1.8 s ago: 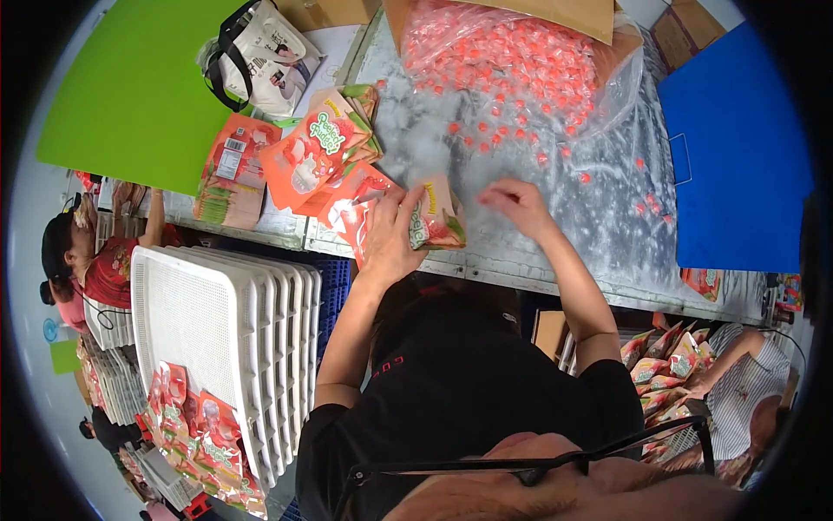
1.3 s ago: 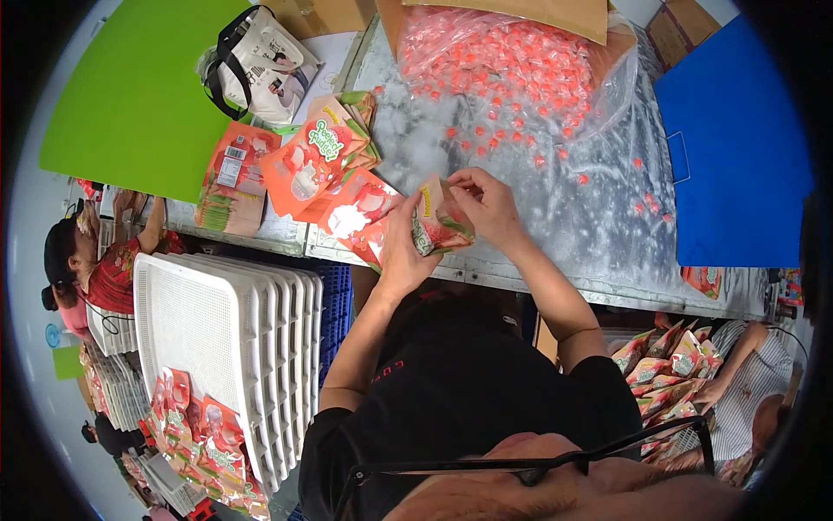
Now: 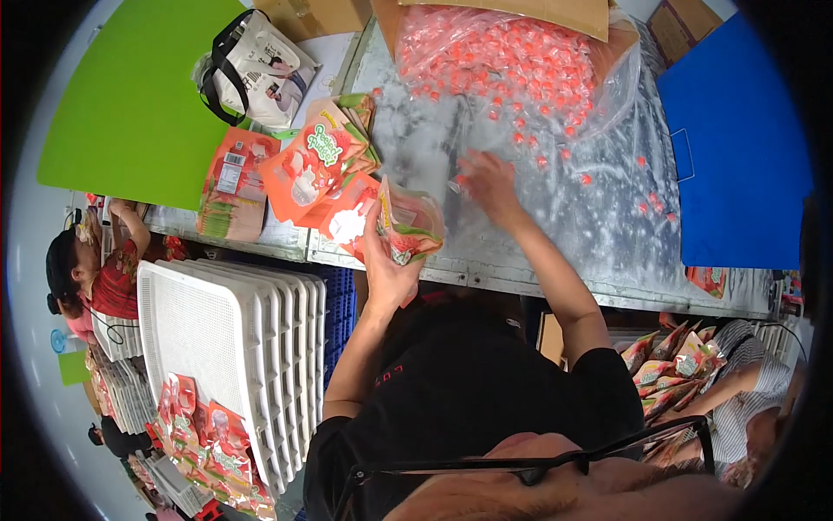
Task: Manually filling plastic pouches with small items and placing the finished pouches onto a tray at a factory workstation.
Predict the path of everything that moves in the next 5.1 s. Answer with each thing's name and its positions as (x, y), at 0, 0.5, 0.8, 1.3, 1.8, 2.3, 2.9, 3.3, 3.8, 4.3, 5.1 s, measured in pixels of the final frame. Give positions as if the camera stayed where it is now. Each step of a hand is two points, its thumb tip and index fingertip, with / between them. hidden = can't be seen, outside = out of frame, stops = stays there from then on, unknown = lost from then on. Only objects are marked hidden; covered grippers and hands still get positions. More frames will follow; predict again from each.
red Peeled Fudge pouch: (407, 227) (402, 230) (400, 229) (433, 223) (434, 221) (420, 224) (417, 234) (421, 235) (447, 228) (475, 213) (468, 199)
handful of red wrapped candies: (469, 177) (479, 190) (477, 189) (495, 181) (464, 204) hidden hidden hidden hidden hidden hidden
handful of red wrapped candies: hidden hidden hidden hidden hidden (529, 120) (529, 182) (528, 185) (526, 200) (512, 197) (487, 186)
left hand: (427, 249)/(377, 201) (420, 254)/(372, 204) (417, 254)/(368, 204) (439, 250)/(405, 198) (443, 247)/(423, 195) (437, 251)/(390, 195) (433, 260)/(391, 203) (435, 264)/(394, 205) (459, 253)/(424, 193) (490, 242)/(454, 183) (496, 226)/(452, 170)
right hand: (464, 184)/(460, 163) (498, 187)/(485, 164) (478, 194)/(474, 165) (496, 163)/(489, 166) (465, 198)/(453, 182) (500, 135)/(510, 109) (556, 153)/(552, 144) (532, 179)/(534, 158) (513, 196)/(518, 188) (519, 166)/(508, 167) (490, 192)/(492, 173)

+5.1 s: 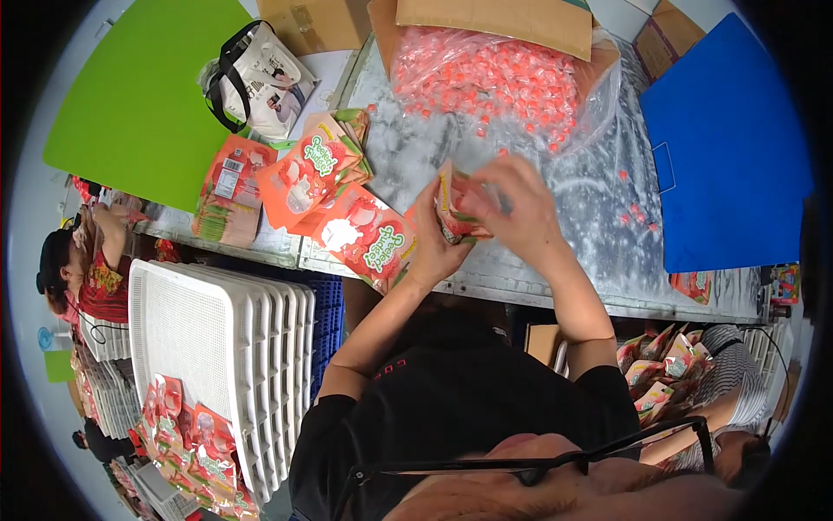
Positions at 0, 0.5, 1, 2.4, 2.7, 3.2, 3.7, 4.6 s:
red Peeled Fudge pouch: (456, 208) (450, 240) (451, 246) (428, 235) (418, 235) (421, 232) (420, 235) (406, 227)
left hand: (482, 234)/(441, 180) (443, 255)/(444, 198) (456, 248)/(460, 232) (405, 220)/(405, 203) (394, 218)/(400, 213) (394, 218)/(399, 207) (382, 217)/(403, 210) (381, 230)/(407, 206)
right hand: (477, 198)/(478, 180) (483, 237)/(473, 234) (476, 249)/(476, 243) (453, 203)/(448, 199) (443, 201)/(441, 195) (433, 196)/(428, 188) (427, 195)/(422, 191) (391, 275)/(383, 217)

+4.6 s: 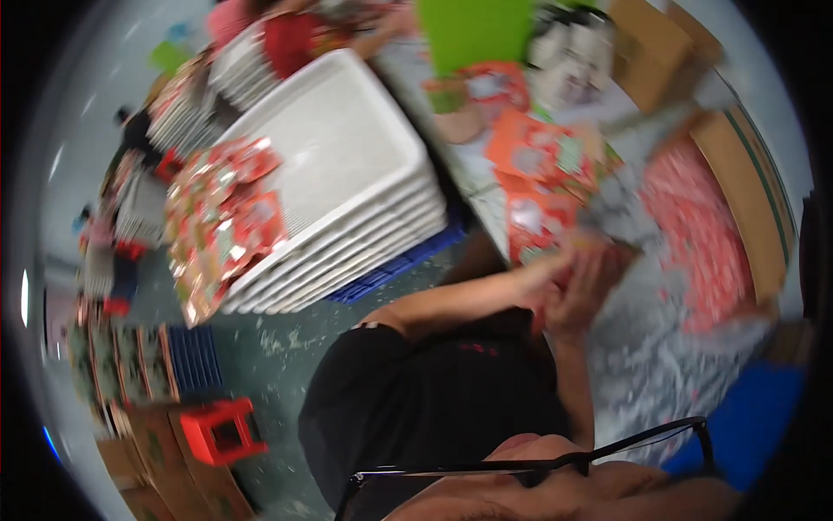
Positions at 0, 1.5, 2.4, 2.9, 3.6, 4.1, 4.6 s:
red Peeled Fudge pouch: (583, 267) (235, 212) (246, 208) stops
red Peeled Fudge pouch: (539, 228) (539, 228) (539, 228) (539, 238) (552, 248) (549, 253) (555, 273)
left hand: (570, 249)/(594, 256) (250, 172)/(229, 155) (517, 252)/(518, 232) (526, 291)/(542, 276) (552, 281)/(542, 279) (570, 312)/(591, 286) (539, 297)/(571, 265)
right hand: (550, 285)/(588, 246) (597, 257)/(592, 256) (588, 280)/(589, 278) (582, 293)/(584, 290) (538, 305)/(547, 293) (541, 302)/(544, 283) (616, 272)/(637, 255)

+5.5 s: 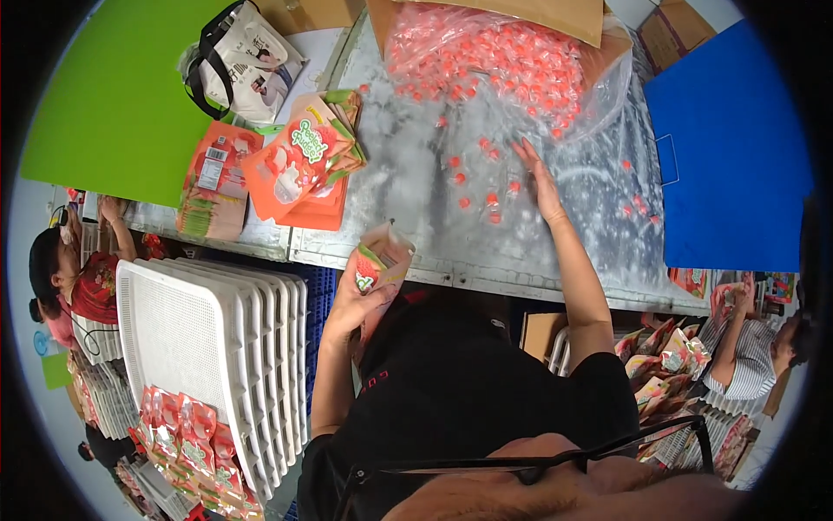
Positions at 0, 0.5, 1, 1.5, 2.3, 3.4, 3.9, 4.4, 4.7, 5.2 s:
red Peeled Fudge pouch: (379, 271) (374, 270) (375, 265) (403, 244) (397, 231) (387, 253) (382, 253) (380, 250) (391, 250) (406, 257)
handful of red wrapped candies: (479, 193) (477, 194) (462, 184) (455, 193) hidden hidden hidden hidden hidden hidden
handful of red wrapped candies: hidden hidden hidden hidden (453, 94) (442, 182) (438, 184) (440, 204) (449, 197) (420, 235)
left hand: (392, 291)/(377, 240) (390, 292)/(372, 242) (391, 289)/(373, 239) (420, 259)/(397, 209) (410, 249)/(373, 204) (398, 273)/(365, 226) (399, 274)/(361, 227) (393, 268)/(357, 224) (398, 267)/(370, 223) (420, 271)/(397, 222)
right hand: (537, 160)/(525, 138) (483, 221)/(485, 184) (441, 194)/(443, 169) (467, 168)/(451, 183) (426, 119)/(435, 89) (460, 183)/(456, 165) (452, 181)/(451, 158) (428, 225)/(424, 204) (434, 199)/(443, 197) (401, 226)/(414, 222)

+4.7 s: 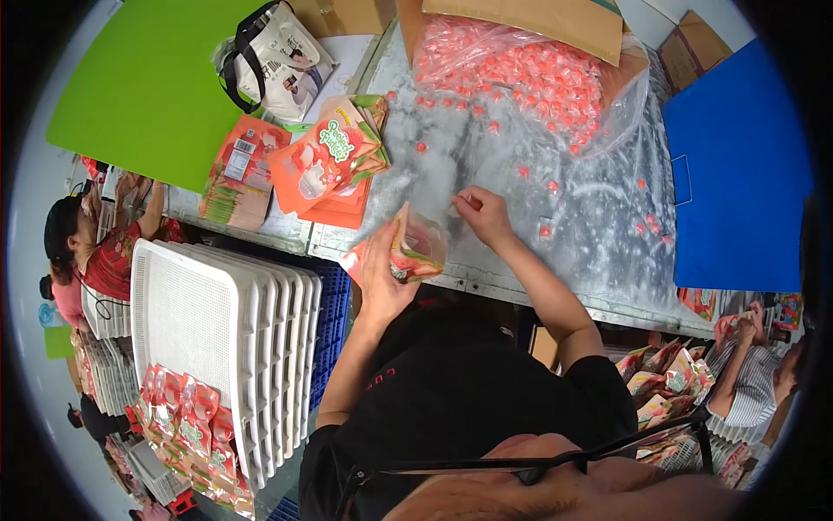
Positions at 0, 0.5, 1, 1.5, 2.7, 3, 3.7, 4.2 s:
red Peeled Fudge pouch: (409, 250) (422, 258) (414, 247) (397, 246) (406, 250) (407, 251) (427, 222) (448, 218)
handful of red wrapped candies: (469, 204) (439, 236) (422, 230) hidden hidden hidden hidden hidden
handful of red wrapped candies: hidden hidden hidden (472, 124) (500, 198) (475, 205) (497, 232) (512, 190)
left hand: (414, 267)/(391, 222) (435, 273)/(416, 223) (436, 263)/(407, 212) (409, 270)/(377, 228) (419, 272)/(388, 224) (422, 272)/(388, 226) (432, 251)/(405, 221) (450, 247)/(444, 224)
right hand: (454, 205)/(462, 204) (420, 226)/(433, 223) (415, 236)/(416, 219) (434, 136)/(469, 102) (505, 180)/(501, 162) (463, 217)/(459, 192) (482, 233)/(487, 229) (531, 153)/(519, 158)

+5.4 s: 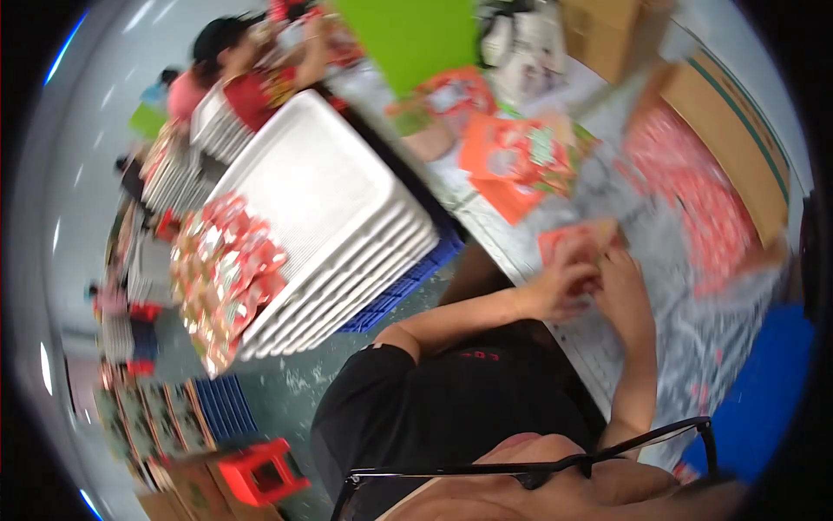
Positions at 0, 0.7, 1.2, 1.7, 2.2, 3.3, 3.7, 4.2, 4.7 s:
red Peeled Fudge pouch: (579, 247) (581, 279) (583, 280) (570, 274) (571, 285) (565, 293) (565, 286) (564, 280) (539, 272)
left hand: (586, 301)/(598, 265) (586, 274)/(592, 268) (583, 269)/(591, 269) (559, 244)/(571, 254) (566, 252)/(577, 251) (566, 249)/(575, 256) (573, 304)/(577, 257) (575, 302)/(571, 254) (536, 234)/(544, 237)
right hand: (596, 283)/(594, 262) (596, 302)/(596, 287) (602, 292)/(599, 282) (604, 267)/(602, 264) (607, 274)/(604, 270) (592, 267)/(591, 260) (591, 266)/(590, 263) (590, 263)/(591, 256) (578, 248)/(576, 241)

